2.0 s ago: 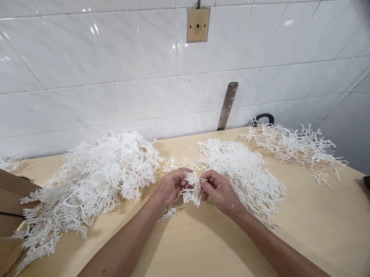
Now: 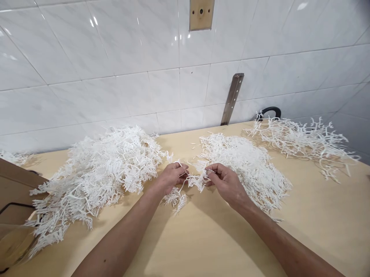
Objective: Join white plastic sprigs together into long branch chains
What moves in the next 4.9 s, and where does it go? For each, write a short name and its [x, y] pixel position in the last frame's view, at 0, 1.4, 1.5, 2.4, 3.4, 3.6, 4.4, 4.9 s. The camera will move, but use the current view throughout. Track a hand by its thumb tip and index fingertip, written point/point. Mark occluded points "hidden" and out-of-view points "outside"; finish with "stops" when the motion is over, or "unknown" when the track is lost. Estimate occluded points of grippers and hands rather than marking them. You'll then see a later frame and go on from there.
white plastic branched sprig: [186, 187] [198, 184] [199, 183] [196, 175] [199, 176] [199, 176] [197, 178] [190, 182]
left hand: [191, 168]/[188, 170] [198, 177]/[198, 180] [198, 179]/[198, 184] [192, 182]/[193, 182] [202, 179]/[197, 173] [201, 177]/[195, 175] [202, 173]/[200, 177] [200, 169]/[195, 175]

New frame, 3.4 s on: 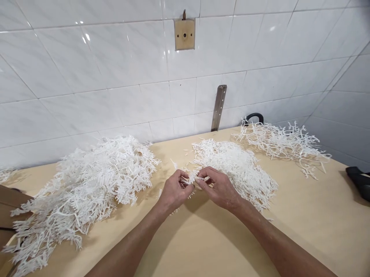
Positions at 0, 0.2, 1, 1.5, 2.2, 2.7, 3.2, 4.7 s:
white plastic branched sprig: [191, 182] [192, 182] [189, 185] [183, 189] [185, 195] [182, 197] [183, 200] [185, 201]
left hand: [194, 185]/[190, 179] [194, 183]/[188, 182] [194, 180]/[193, 183] [192, 175]/[188, 182] [195, 182]/[191, 183] [192, 175]/[182, 186] [189, 172]/[183, 184] [197, 179]/[192, 185]
right hand: [200, 179]/[199, 181] [200, 179]/[199, 180] [197, 180]/[194, 178] [197, 183]/[193, 175] [196, 181]/[194, 182] [193, 186]/[195, 191] [194, 188]/[196, 191] [198, 181]/[199, 185]

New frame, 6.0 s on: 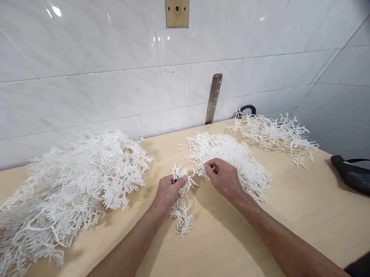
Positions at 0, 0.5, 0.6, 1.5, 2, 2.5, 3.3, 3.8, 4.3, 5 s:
right hand: [208, 166]/[207, 169] [200, 171]/[197, 173] [194, 176]/[191, 176] [191, 179]/[188, 182] [194, 180]/[190, 182] [193, 178]/[190, 180] [191, 176]/[189, 181] [190, 177]/[189, 181] [191, 178]/[190, 182] [193, 177]/[192, 183]

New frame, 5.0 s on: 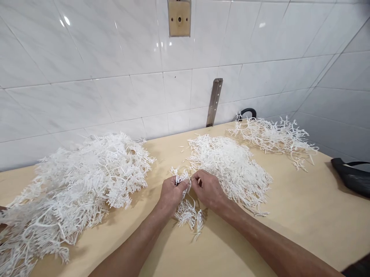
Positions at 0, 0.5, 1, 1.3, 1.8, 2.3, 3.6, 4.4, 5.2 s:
left hand: [192, 181]/[188, 185] [191, 174]/[186, 183] [188, 173]/[182, 183] [192, 178]/[187, 186] [193, 181]/[188, 189] [191, 183]/[187, 190] [189, 181]/[185, 190] [186, 173]/[182, 183] [190, 177]/[186, 186]
right hand: [194, 177]/[193, 183] [199, 169]/[200, 174] [201, 170]/[198, 172] [194, 178]/[191, 180] [195, 178]/[192, 181] [196, 181]/[193, 185] [198, 170]/[199, 177] [209, 166]/[206, 165] [190, 179]/[189, 180]

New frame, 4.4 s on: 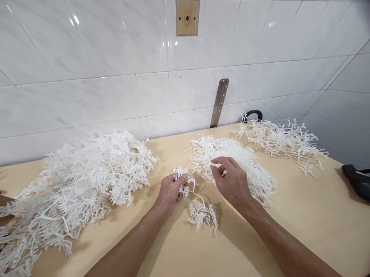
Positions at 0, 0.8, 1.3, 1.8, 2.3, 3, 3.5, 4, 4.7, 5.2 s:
left hand: [189, 174]/[185, 184] [193, 177]/[188, 187] [193, 176]/[187, 186] [192, 175]/[187, 186] [192, 175]/[188, 186] [188, 180]/[184, 188] [188, 183]/[183, 190] [188, 175]/[187, 187] [190, 176]/[188, 188] [190, 179]/[186, 190]
right hand: [212, 167]/[210, 166] [193, 179]/[192, 180] [193, 180]/[190, 185] [194, 180]/[192, 184] [193, 179]/[191, 183] [194, 181]/[190, 183] [194, 184]/[192, 187] [202, 171]/[203, 175] [194, 180]/[190, 181] [195, 183]/[190, 186]

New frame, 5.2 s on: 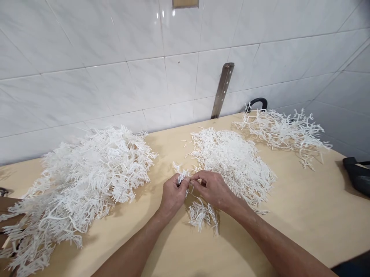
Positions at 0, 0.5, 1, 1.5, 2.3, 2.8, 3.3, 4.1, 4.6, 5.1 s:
white plastic branched sprig: [193, 196] [191, 199] [191, 194] [192, 197] [191, 193] [191, 198] [187, 194] [189, 199] [190, 204] [191, 208]
left hand: [189, 177]/[185, 188] [187, 179]/[181, 188] [187, 175]/[184, 186] [187, 175]/[186, 185] [188, 173]/[183, 184] [188, 175]/[182, 186] [187, 173]/[184, 184] [192, 180]/[187, 189] [193, 181]/[193, 185] [197, 192]/[195, 188]
right hand: [194, 181]/[190, 183] [192, 183]/[189, 186] [198, 172]/[198, 177] [206, 171]/[202, 169] [192, 180]/[191, 181] [191, 183]/[191, 188] [205, 167]/[206, 170] [196, 176]/[193, 174] [198, 173]/[196, 171] [196, 184]/[191, 183]

